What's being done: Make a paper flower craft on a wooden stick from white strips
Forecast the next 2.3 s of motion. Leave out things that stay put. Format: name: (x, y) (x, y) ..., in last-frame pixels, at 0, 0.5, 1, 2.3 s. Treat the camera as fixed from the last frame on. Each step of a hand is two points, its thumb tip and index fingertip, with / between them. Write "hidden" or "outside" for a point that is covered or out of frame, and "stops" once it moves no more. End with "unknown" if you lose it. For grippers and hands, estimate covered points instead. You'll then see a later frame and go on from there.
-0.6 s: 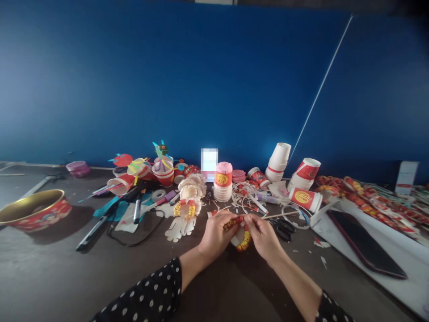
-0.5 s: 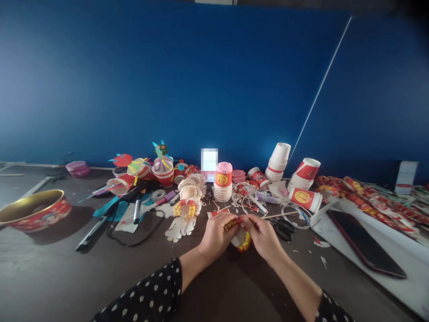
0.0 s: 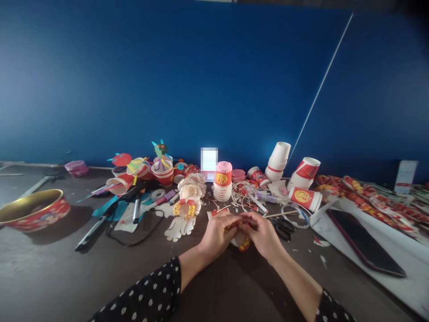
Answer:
red and yellow paper flower piece: (239, 235) (239, 234) (239, 235) (240, 225)
left hand: (239, 225)/(245, 220) (239, 224)/(242, 223) (237, 225)/(242, 222) (229, 210)/(230, 207)
right hand: (238, 224)/(238, 218) (240, 226)/(239, 223) (241, 225)/(239, 213) (244, 216)/(242, 216)

